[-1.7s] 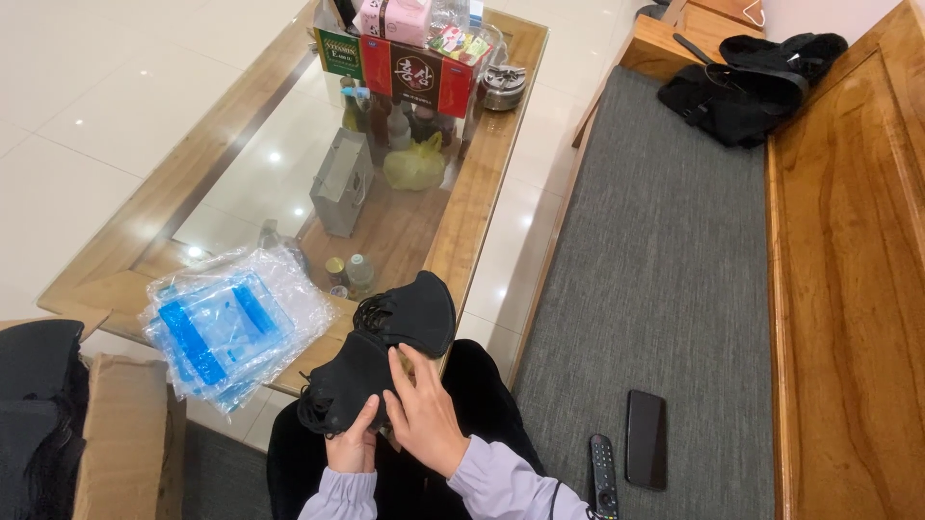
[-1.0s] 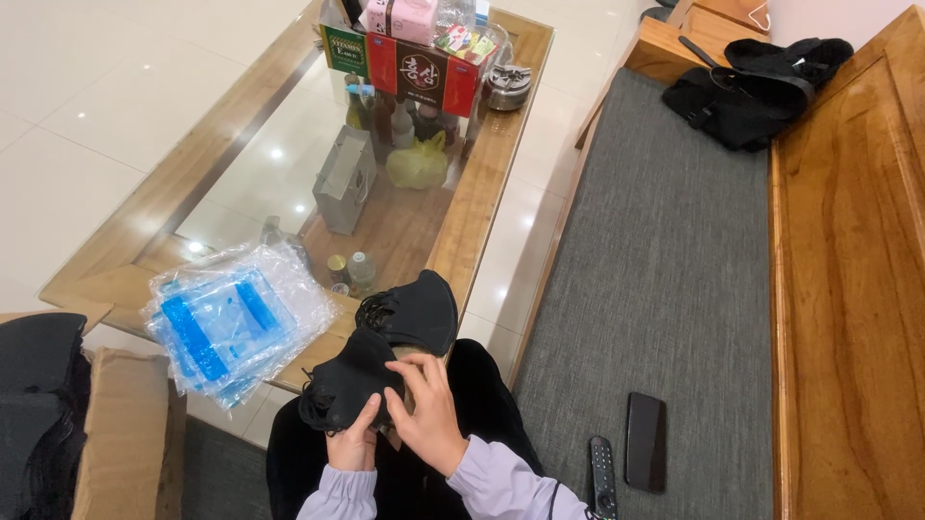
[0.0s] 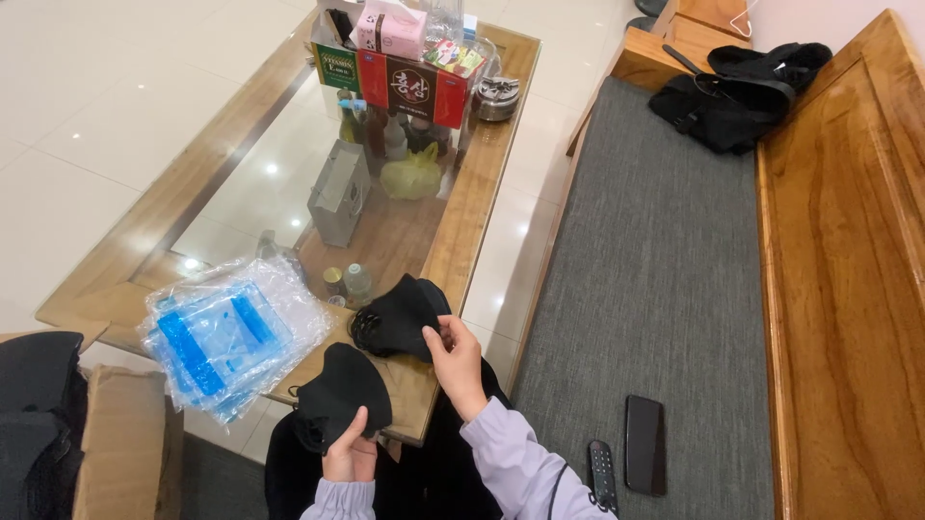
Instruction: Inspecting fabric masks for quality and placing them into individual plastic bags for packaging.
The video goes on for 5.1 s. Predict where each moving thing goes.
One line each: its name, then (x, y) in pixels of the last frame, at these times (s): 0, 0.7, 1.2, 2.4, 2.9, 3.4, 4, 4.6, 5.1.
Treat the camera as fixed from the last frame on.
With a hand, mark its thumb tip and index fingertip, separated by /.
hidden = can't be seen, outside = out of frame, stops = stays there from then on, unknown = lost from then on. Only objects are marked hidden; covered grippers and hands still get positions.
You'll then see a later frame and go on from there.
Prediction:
black fabric mask: hidden hidden hidden (351, 388) (353, 385) (375, 346) (404, 316) stops
right hand: (426, 329)/(431, 327) (433, 328)/(439, 307) (433, 328)/(439, 307) (386, 406)/(396, 364) (386, 398)/(388, 391) (412, 349)/(414, 346) (438, 322)/(443, 306) (430, 329)/(435, 307) (409, 356)/(411, 334)

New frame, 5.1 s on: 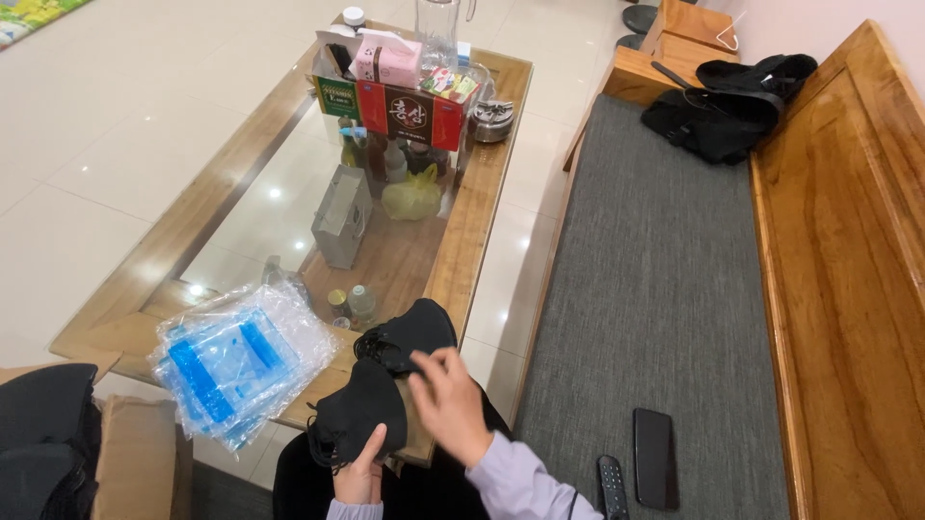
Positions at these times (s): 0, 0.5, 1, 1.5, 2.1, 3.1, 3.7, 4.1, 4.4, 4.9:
black fabric mask: hidden (357, 411) (359, 411) (404, 336) (405, 337) stops
right hand: (413, 377)/(414, 354) (392, 428)/(392, 394) (401, 412)/(400, 410) (435, 342)/(438, 333) (438, 347)/(440, 322) (413, 375)/(414, 351) (390, 419)/(394, 381) (390, 421)/(391, 384) (388, 420)/(389, 416) (391, 419)/(390, 384)

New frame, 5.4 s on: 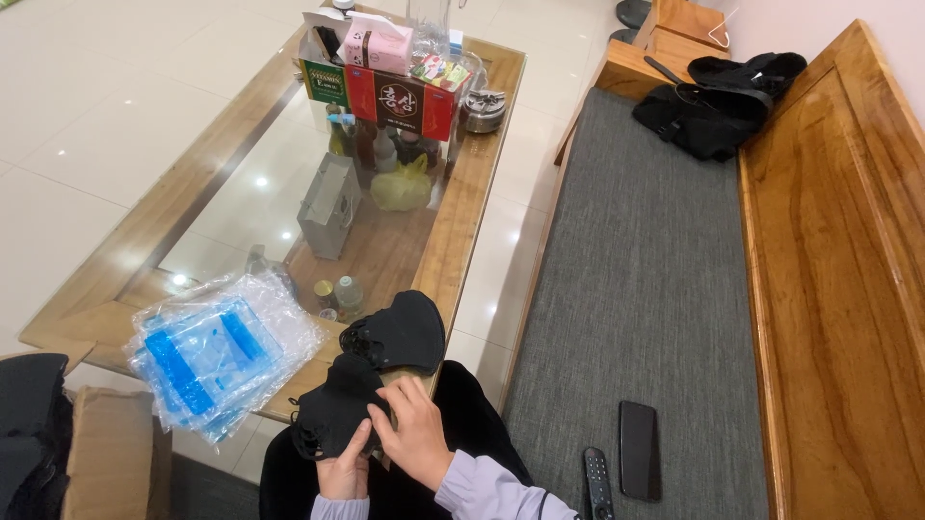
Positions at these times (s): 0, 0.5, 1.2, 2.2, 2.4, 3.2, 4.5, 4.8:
black fabric mask: (343, 402) (342, 397) (396, 331) (398, 330) (398, 330) (398, 330) hidden hidden
black fabric mask: hidden hidden hidden hidden (348, 405) (348, 405) (395, 327) (395, 327)
right hand: (372, 405)/(378, 399) (381, 391)/(378, 388) (426, 334)/(432, 323) (417, 344)/(418, 321) (388, 395)/(391, 367) (378, 410)/(383, 405) (425, 335)/(429, 315) (425, 333)/(429, 309)

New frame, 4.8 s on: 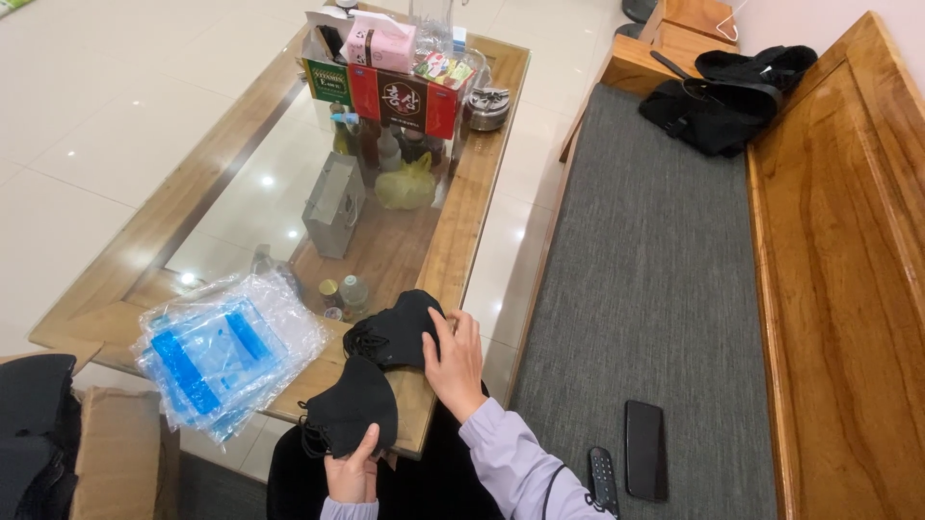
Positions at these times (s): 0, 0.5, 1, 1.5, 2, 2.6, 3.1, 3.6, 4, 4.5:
black fabric mask: hidden hidden hidden (343, 411) (348, 410) (396, 332) (397, 332) (396, 333) (404, 329) (404, 329)
right hand: (428, 334)/(432, 310) (404, 345)/(401, 315) (393, 363)/(393, 326) (373, 424)/(377, 380) (383, 409)/(385, 402) (431, 336)/(436, 332) (433, 339)/(440, 314) (431, 338)/(436, 318) (394, 390)/(391, 370) (381, 421)/(384, 377)

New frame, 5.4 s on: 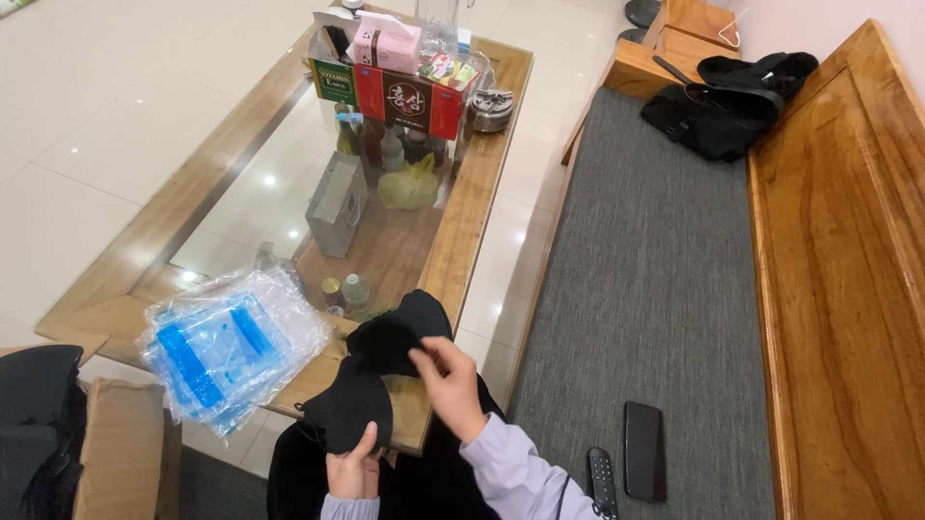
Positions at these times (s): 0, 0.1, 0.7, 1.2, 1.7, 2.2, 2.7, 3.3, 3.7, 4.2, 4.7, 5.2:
black fabric mask: (384, 344) (397, 327) (402, 329) (402, 329) (408, 330) (408, 330) (408, 330) hidden hidden hidden hidden hidden
black fabric mask: hidden hidden hidden hidden hidden (350, 400) (352, 400) (403, 327) stops
right hand: (413, 353)/(416, 351) (423, 340)/(427, 340) (435, 339)/(441, 315) (433, 339)/(439, 315) (402, 369)/(401, 344) (383, 417)/(387, 374) (386, 408)/(389, 401) (438, 335)/(440, 328) (438, 337)/(444, 310) (435, 337)/(437, 316) (396, 389)/(395, 364) (383, 418)/(381, 389)

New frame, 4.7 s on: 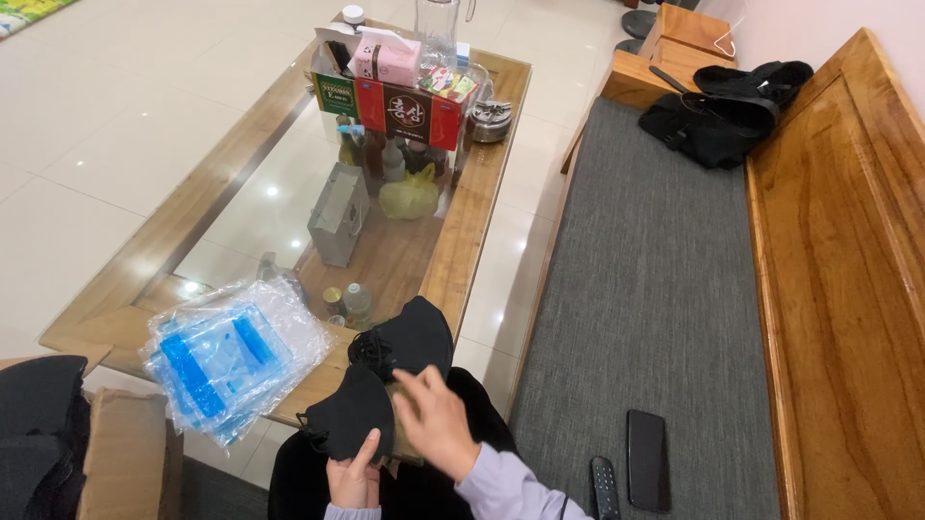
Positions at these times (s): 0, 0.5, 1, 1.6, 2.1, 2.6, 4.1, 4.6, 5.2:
black fabric mask: hidden (347, 412) (351, 409) (403, 331) (402, 333) (397, 334) (397, 336) (395, 334) (408, 335)
left hand: (376, 431)/(354, 410) (376, 431)/(363, 410) (377, 434)/(362, 410) (371, 430)/(351, 404) (374, 424)/(367, 408) (356, 417)/(342, 454) (347, 418)/(354, 413) (361, 424)/(362, 416) (363, 419)/(353, 411)
right hand: (396, 397)/(395, 372) (383, 426)/(380, 397) (385, 418)/(383, 407) (429, 344)/(435, 333) (432, 339)/(437, 324) (423, 345)/(424, 328) (424, 345)/(432, 311) (424, 342)/(431, 309) (383, 401)/(386, 394)

